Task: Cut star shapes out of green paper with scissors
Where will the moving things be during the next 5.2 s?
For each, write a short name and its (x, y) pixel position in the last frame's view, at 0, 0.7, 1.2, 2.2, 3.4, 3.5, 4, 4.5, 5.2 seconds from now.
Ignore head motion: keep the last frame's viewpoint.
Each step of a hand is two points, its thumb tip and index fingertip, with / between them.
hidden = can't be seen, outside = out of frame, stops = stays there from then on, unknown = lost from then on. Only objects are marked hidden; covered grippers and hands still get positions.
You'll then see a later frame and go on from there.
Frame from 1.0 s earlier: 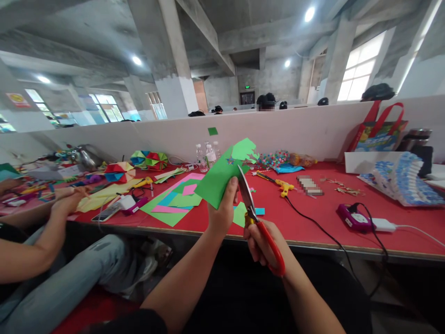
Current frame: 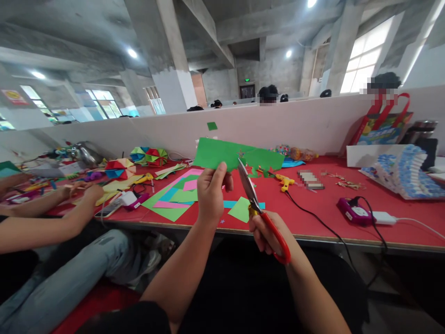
left hand: (224, 162)/(227, 180) (231, 165)/(230, 180) (231, 166)/(232, 178) (230, 164)/(228, 173) (232, 165)/(229, 176) (233, 166)/(229, 176) (231, 166)/(227, 176) (232, 166)/(228, 177) (232, 171)/(231, 182)
right hand: (248, 214)/(252, 230) (251, 214)/(251, 232) (249, 215)/(247, 232) (255, 220)/(261, 235) (254, 219)/(263, 233) (254, 219)/(263, 233) (252, 220)/(262, 233) (253, 218)/(263, 232) (253, 219)/(254, 233)

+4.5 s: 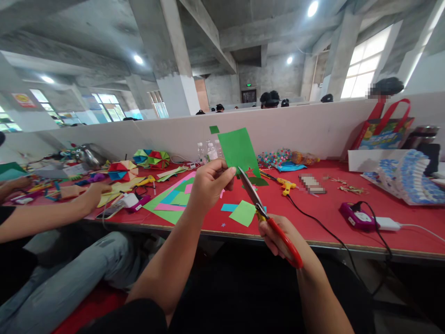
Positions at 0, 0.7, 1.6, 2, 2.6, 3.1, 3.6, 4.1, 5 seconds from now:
green paper with star cutouts: (240, 155) (235, 161) (234, 160) (235, 161) (235, 162) (236, 162) (239, 156) (246, 157) (254, 163)
left hand: (235, 170)/(230, 180) (234, 174)/(233, 185) (234, 176)/(230, 189) (238, 172)/(237, 191) (239, 174)/(236, 194) (238, 174)/(236, 193) (225, 166)/(223, 178) (229, 167)/(229, 173) (234, 171)/(233, 178)
right hand: (255, 222)/(265, 237) (255, 223)/(256, 237) (257, 222)/(260, 237) (252, 220)/(250, 238) (251, 221)/(249, 238) (252, 220)/(252, 238) (252, 224)/(254, 240) (249, 225)/(256, 240) (258, 226)/(262, 241)

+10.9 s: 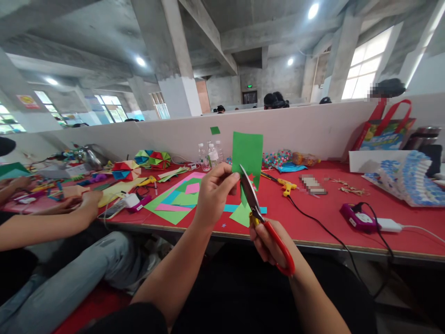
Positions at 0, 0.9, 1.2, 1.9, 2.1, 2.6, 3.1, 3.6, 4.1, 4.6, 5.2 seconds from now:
red and yellow handled scissors: (259, 218) (254, 209) (241, 210) (235, 210) (246, 211) (258, 213) (256, 217) (257, 220) stops
green paper with star cutouts: (247, 160) (241, 158) (228, 157) (211, 170) (223, 174) (241, 164) (242, 183) (248, 184) (247, 183) (248, 182) (242, 186)
left hand: (238, 174)/(237, 182) (234, 170)/(233, 177) (220, 171)/(220, 177) (205, 182)/(205, 185) (216, 185)/(215, 189) (232, 183)/(229, 192) (224, 178)/(224, 183) (226, 176)/(226, 182) (226, 174)/(225, 181) (226, 175)/(226, 182) (223, 177)/(222, 185)
right hand: (252, 221)/(252, 239) (246, 212)/(248, 227) (230, 214)/(235, 227) (225, 216)/(235, 226) (238, 219)/(248, 230) (249, 220)/(257, 233) (247, 227)/(254, 238) (248, 227)/(253, 239) (248, 226)/(251, 240) (247, 224)/(251, 239) (248, 227)/(258, 241)

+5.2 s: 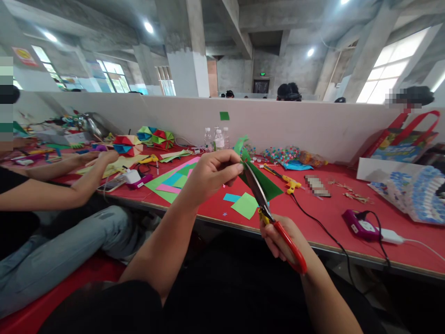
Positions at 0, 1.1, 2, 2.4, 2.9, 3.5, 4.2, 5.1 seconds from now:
red and yellow handled scissors: (270, 217) (270, 214) (273, 214) (273, 213) (265, 213) (264, 213) (265, 214) (295, 175)
green paper with star cutouts: (261, 180) (260, 179) (264, 176) (266, 179) (264, 170) (263, 169) (262, 170) (269, 179)
left hand: (241, 167)/(239, 175) (242, 167)/(238, 176) (243, 164)/(242, 169) (242, 166)/(242, 169) (241, 167)/(242, 170) (242, 166)/(242, 169) (240, 167)/(238, 170) (248, 178)/(247, 179)
right hand: (260, 223)/(266, 238) (259, 221)/(267, 236) (267, 217)/(266, 231) (268, 220)/(268, 233) (259, 216)/(257, 232) (254, 216)/(258, 232) (254, 218)/(260, 232) (280, 180)/(285, 187)

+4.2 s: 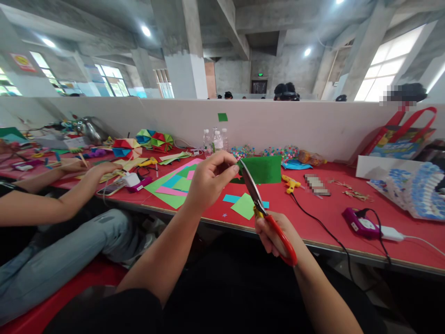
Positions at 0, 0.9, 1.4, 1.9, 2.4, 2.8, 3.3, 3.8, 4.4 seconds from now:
red and yellow handled scissors: (264, 213) (293, 174) (292, 175) (281, 180) (282, 185) (277, 185) (278, 181) (273, 189) (264, 195)
green paper with star cutouts: (259, 170) (268, 179) (271, 179) (261, 186) (257, 193) (252, 192) (255, 190) (250, 182) (240, 171)
small green paper star: hidden (246, 176) (254, 184) hidden hidden hidden (255, 182) stops
left hand: (237, 167)/(236, 171) (247, 178)/(246, 179) (253, 186)/(250, 188) (259, 190)/(263, 189) (258, 196)/(260, 195) (254, 194)/(256, 192) (255, 190)/(259, 190) (253, 185)/(251, 187) (242, 173)/(239, 177)
right hand: (253, 218)/(259, 232) (279, 179)/(284, 186) (281, 180)/(285, 187) (271, 183)/(274, 191) (272, 189)/(275, 193) (267, 186)/(270, 193) (268, 184)/(271, 190) (266, 192)/(269, 200) (255, 200)/(264, 206)

